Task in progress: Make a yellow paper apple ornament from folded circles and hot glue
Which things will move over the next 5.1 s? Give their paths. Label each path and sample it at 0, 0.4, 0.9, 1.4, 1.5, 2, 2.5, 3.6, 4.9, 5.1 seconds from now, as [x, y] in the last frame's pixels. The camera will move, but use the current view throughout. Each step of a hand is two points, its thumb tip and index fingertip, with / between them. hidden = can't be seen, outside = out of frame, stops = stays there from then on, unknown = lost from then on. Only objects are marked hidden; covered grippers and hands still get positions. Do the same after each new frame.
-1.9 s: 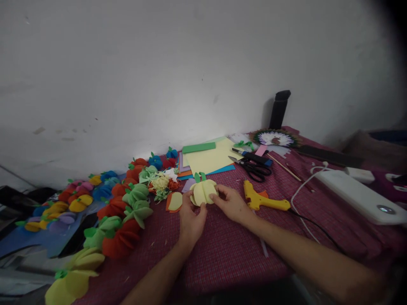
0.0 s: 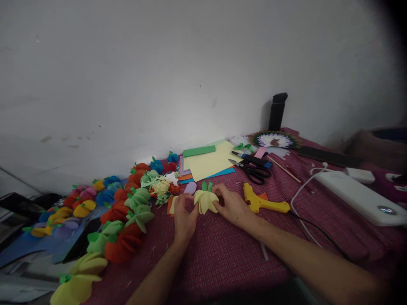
left hand: [197, 203]/[194, 199] [196, 205]/[199, 202] [202, 208]/[203, 200] [198, 203]/[195, 201] [198, 203]/[194, 201] [198, 205]/[200, 200] [192, 199]/[193, 199] [194, 200]/[196, 200] [197, 206]/[202, 204] [201, 208]/[205, 206]
right hand: [216, 203]/[213, 194] [215, 206]/[212, 197] [216, 206]/[205, 197] [215, 203]/[208, 202] [215, 203]/[208, 202] [215, 202]/[210, 196] [217, 197]/[217, 190] [215, 200]/[212, 201] [215, 199]/[219, 210] [215, 202]/[216, 210]

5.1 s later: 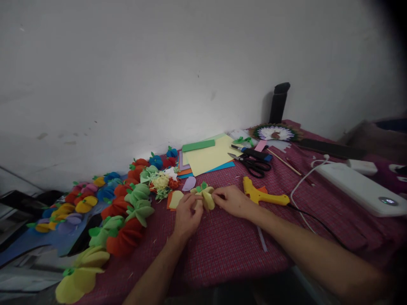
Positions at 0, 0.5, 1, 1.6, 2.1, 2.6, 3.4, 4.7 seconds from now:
right hand: [214, 196]/[215, 204] [215, 197]/[216, 205] [212, 202]/[213, 206] [213, 202]/[212, 206] [213, 198]/[213, 203] [213, 196]/[213, 200] [213, 197]/[212, 202] [221, 185]/[217, 185]

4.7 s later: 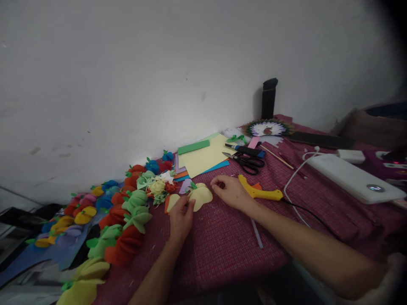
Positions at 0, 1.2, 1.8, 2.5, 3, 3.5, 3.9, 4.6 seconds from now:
right hand: [214, 186]/[211, 186] [206, 206]/[201, 206] [205, 208]/[208, 206] [206, 201]/[200, 201] [205, 203]/[202, 200] [206, 200]/[203, 198] [203, 203]/[202, 198] [207, 198]/[208, 199]

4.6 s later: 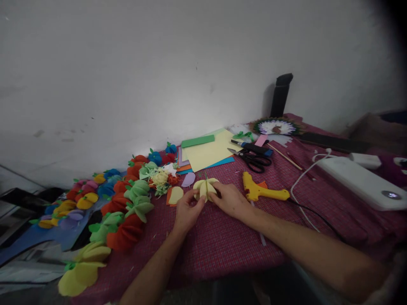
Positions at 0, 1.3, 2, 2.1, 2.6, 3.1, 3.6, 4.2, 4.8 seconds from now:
left hand: [203, 198]/[202, 192] [199, 195]/[198, 201] [199, 199]/[204, 197] [198, 197]/[203, 193] [198, 195]/[199, 200] [200, 196]/[199, 195] [196, 196]/[201, 197] [205, 200]/[205, 195] [202, 197]/[204, 195]
right hand: [211, 193]/[212, 193] [211, 195]/[214, 203] [211, 196]/[214, 203] [208, 203]/[208, 203] [213, 195]/[215, 194] [215, 192]/[215, 182] [215, 194]/[213, 188] [211, 201]/[207, 203] [209, 201]/[210, 202]

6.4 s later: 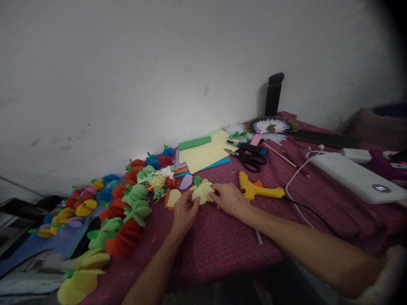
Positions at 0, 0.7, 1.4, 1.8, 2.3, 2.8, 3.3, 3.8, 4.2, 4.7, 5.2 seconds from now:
right hand: [211, 193]/[213, 197] [209, 197]/[210, 198] [210, 195]/[208, 195] [211, 196]/[208, 189] [209, 191]/[212, 191] [207, 192]/[211, 195] [207, 191]/[212, 195] [209, 190]/[215, 194] [208, 194]/[209, 186] stops

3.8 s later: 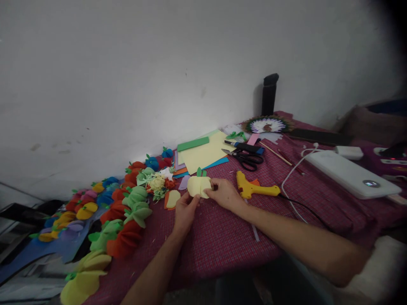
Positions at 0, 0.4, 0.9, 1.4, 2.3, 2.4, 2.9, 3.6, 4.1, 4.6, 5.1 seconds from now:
yellow paper apple with green leaves: [199, 186] [200, 186] [200, 186] [198, 186] [198, 186] [198, 187] [197, 187] [197, 193] stops
left hand: [200, 195]/[200, 196] [202, 196]/[202, 199] [201, 196]/[203, 196] [200, 197]/[200, 190] [202, 197]/[197, 187] [201, 196]/[197, 187] [200, 196]/[196, 188] [191, 194]/[192, 193] [193, 198]/[194, 194] stops
right hand: [207, 190]/[212, 194] [206, 193]/[207, 186] [207, 194]/[206, 186] [207, 195]/[205, 187] [206, 195]/[203, 183] [206, 195]/[203, 185] [206, 195]/[201, 186] [205, 200]/[199, 199] [208, 198]/[201, 200] [209, 197]/[206, 195] [205, 199]/[205, 194]

